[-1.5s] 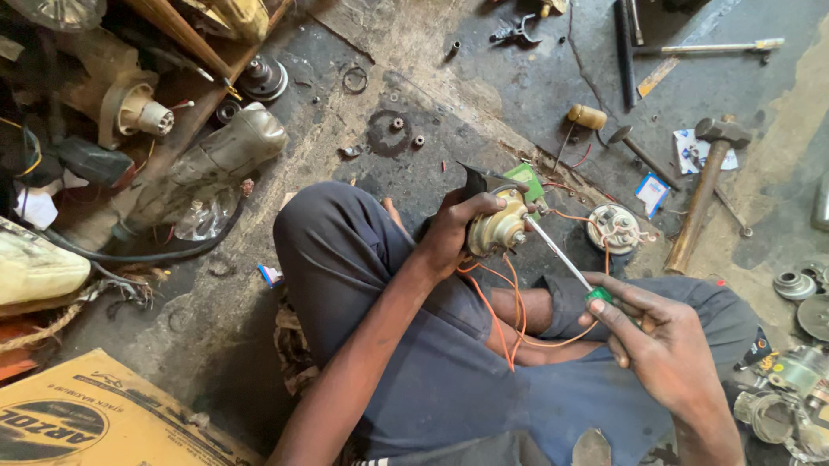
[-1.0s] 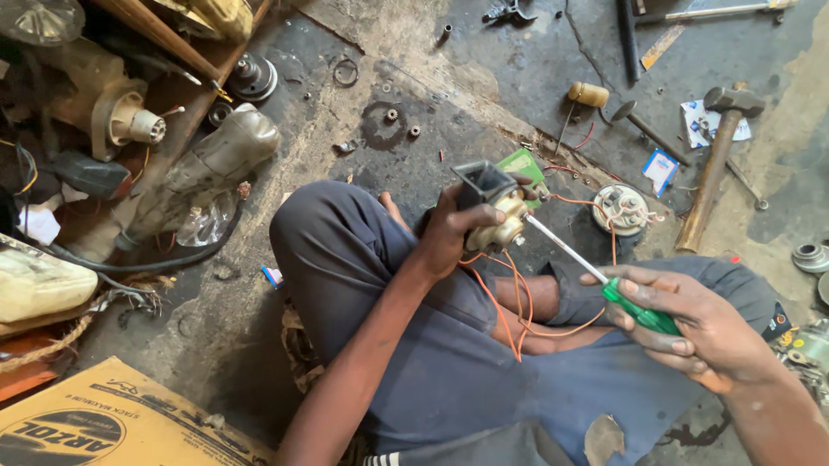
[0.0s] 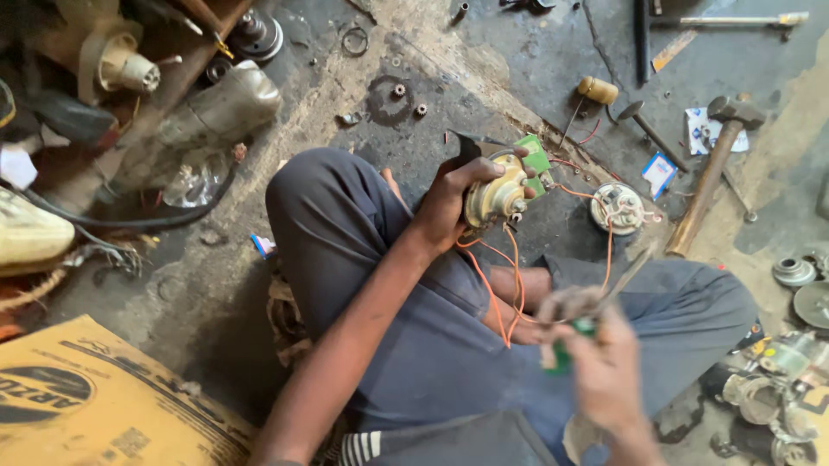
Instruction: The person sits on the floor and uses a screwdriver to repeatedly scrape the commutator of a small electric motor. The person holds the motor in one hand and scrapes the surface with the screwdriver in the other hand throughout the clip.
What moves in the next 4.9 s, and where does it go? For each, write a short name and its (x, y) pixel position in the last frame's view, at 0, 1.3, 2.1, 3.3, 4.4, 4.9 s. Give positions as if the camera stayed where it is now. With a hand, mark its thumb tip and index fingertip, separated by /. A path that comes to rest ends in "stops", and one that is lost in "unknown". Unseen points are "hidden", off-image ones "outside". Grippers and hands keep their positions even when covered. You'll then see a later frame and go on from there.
orange wire lead: (496, 308) (554, 269) (554, 270) (552, 268) (554, 274) (544, 282)
right hand: (553, 321)/(561, 312) (570, 299)/(577, 283) (568, 297)/(576, 281) (562, 298)/(570, 283) (562, 303)/(568, 288) (550, 306)/(557, 289)

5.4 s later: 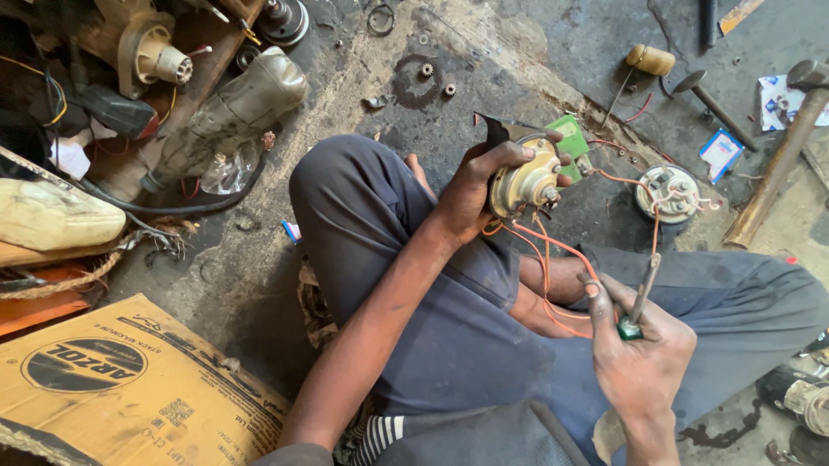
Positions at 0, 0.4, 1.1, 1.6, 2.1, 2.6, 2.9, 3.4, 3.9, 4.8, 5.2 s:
green-handled screwdriver: (639, 304) (641, 306) (626, 313) (550, 338) (626, 259) (640, 271) (643, 281) (636, 278) (523, 263) (626, 266) (607, 259)
orange wire lead: (588, 265) (588, 265) (582, 272) (531, 320) (531, 320) (531, 320) (531, 320) (531, 320) (499, 271) (578, 265) (571, 264)
left hand: (520, 149)/(556, 141) (522, 149)/(557, 144) (518, 152)/(554, 141) (521, 151)/(558, 142) (529, 158)/(563, 149) (525, 192)/(561, 160) (527, 199)/(556, 176) (541, 188)/(564, 177) (541, 150)/(578, 139) stops
right hand: (596, 293)/(602, 273) (598, 293)/(605, 274) (585, 305)/(592, 287) (573, 387)/(563, 335) (637, 293)/(636, 251) (681, 283)/(632, 265) (674, 298)/(639, 269) (642, 313)/(638, 265) (503, 293)/(522, 288) (580, 260)/(583, 240) (565, 250)/(571, 235)

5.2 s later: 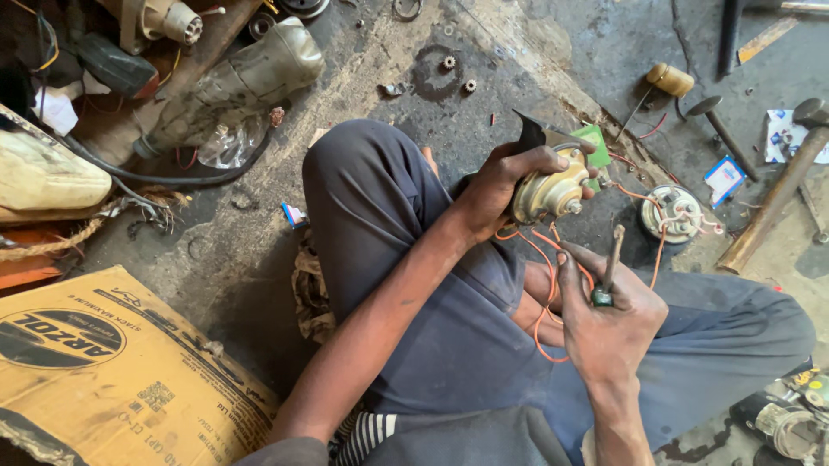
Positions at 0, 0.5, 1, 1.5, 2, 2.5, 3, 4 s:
green-handled screwdriver: (609, 273) (608, 275) (622, 285) (606, 277) (607, 274) (499, 342) (670, 293) (667, 257)
orange wire lead: (587, 277) (585, 278) (594, 283) (586, 279) (585, 278) (470, 331) (519, 303) (519, 303)
right hand: (568, 261)/(575, 246) (567, 261)/(575, 247) (573, 262)/(578, 254) (563, 263)/(570, 247) (563, 261)/(571, 247) (494, 352)/(482, 325) (657, 325)/(669, 281) (685, 304)/(680, 261)

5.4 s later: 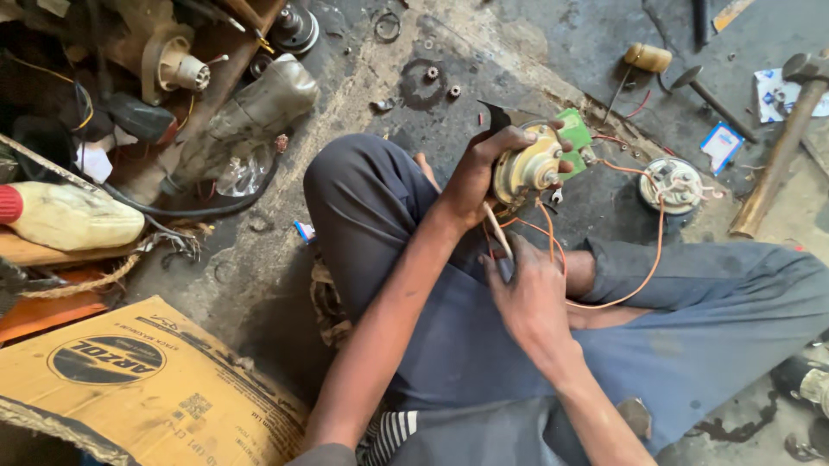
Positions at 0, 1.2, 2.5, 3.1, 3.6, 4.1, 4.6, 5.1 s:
brass and black vehicle horn: (526, 163) (536, 163) (538, 161) (538, 164) (536, 164) (536, 164) (496, 162) (444, 177)
green-handled screwdriver: (500, 241) (704, 319) (723, 364) (689, 334) (666, 325) (679, 334) (707, 308) (685, 300)
orange wire lead: (495, 246) (608, 243) (620, 269) (598, 249) (590, 247) (596, 251) (666, 239) (669, 242)
left hand: (522, 133)/(558, 127) (533, 133)/(572, 127) (537, 134)/(573, 128) (537, 136)/(572, 128) (534, 134)/(569, 129) (535, 134)/(572, 129) (530, 187)/(516, 136) (436, 179)/(435, 151)
right hand: (490, 257)/(503, 242) (637, 273)/(645, 265) (660, 315)/(666, 298) (628, 282)/(632, 267) (617, 283)/(622, 268) (617, 281)/(622, 268) (675, 266)/(666, 262) (654, 270)/(641, 268)

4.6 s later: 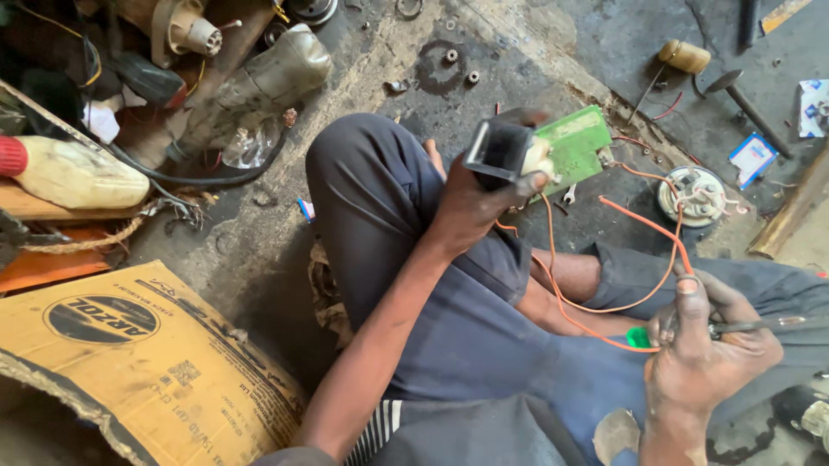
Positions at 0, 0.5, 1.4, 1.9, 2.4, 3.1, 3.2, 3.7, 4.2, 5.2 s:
brass and black vehicle horn: (510, 155) (456, 166) (471, 197) (485, 201) (498, 156) (566, 183) (574, 184) (571, 178) (562, 179) (561, 181)
green-handled screwdriver: (716, 329) (694, 318) (677, 296) (672, 292) (450, 367) (501, 399) (489, 376) (505, 363) (723, 362) (657, 295)
orange wire lead: (681, 254) (681, 257) (674, 252) (667, 253) (468, 390) stops
left hand: (544, 185)/(535, 130) (447, 169)/(448, 139) (492, 219)/(472, 182) (490, 223)/(481, 180) (470, 144)/(484, 134) (541, 154)/(560, 150) (551, 155)/(570, 153) (546, 151)/(571, 150) (557, 160)/(565, 153) (576, 179)/(574, 156)
right hand: (688, 281)/(679, 277) (665, 283)/(652, 280) (648, 268)/(636, 261) (641, 266)/(630, 261) (450, 419)/(453, 367) (545, 378)/(522, 379) (542, 386)/(532, 365) (526, 390)/(521, 357) (731, 355)/(743, 293) (681, 324)/(662, 284)

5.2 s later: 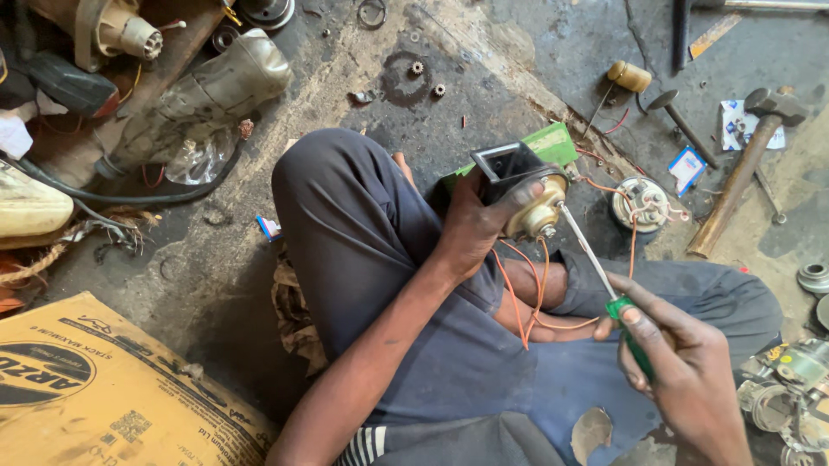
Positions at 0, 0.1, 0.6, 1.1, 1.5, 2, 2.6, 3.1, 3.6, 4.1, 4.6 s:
brass and black vehicle horn: (523, 192) (523, 193) (523, 208) (521, 210) (517, 198) (492, 162) (499, 163) stops
green-handled screwdriver: (611, 295) (616, 298) (615, 322) (608, 324) (609, 299) (514, 259) (690, 313) (647, 298) (636, 295) (628, 288) (631, 300)
orange wire lead: (519, 318) (519, 318) (519, 318) (519, 318) (519, 318) (497, 272) (595, 276) (560, 268) (553, 263) stops
left hand: (538, 190)/(534, 167) (543, 202)/(538, 174) (547, 234)/(556, 195) (545, 236)/(554, 199) (539, 206)/(544, 180) (492, 152)/(505, 134) (508, 153)/(519, 135) (521, 156)/(528, 139) (514, 154)/(524, 138) stops
right hand: (633, 321)/(614, 284) (642, 312)/(605, 280) (645, 337)/(610, 318) (621, 364)/(610, 317) (622, 337)/(622, 295) (495, 280)/(514, 272) (626, 295)/(630, 284) (590, 273)/(597, 261) (582, 271)/(588, 257) (576, 268)/(585, 257) (577, 274)/(586, 261)

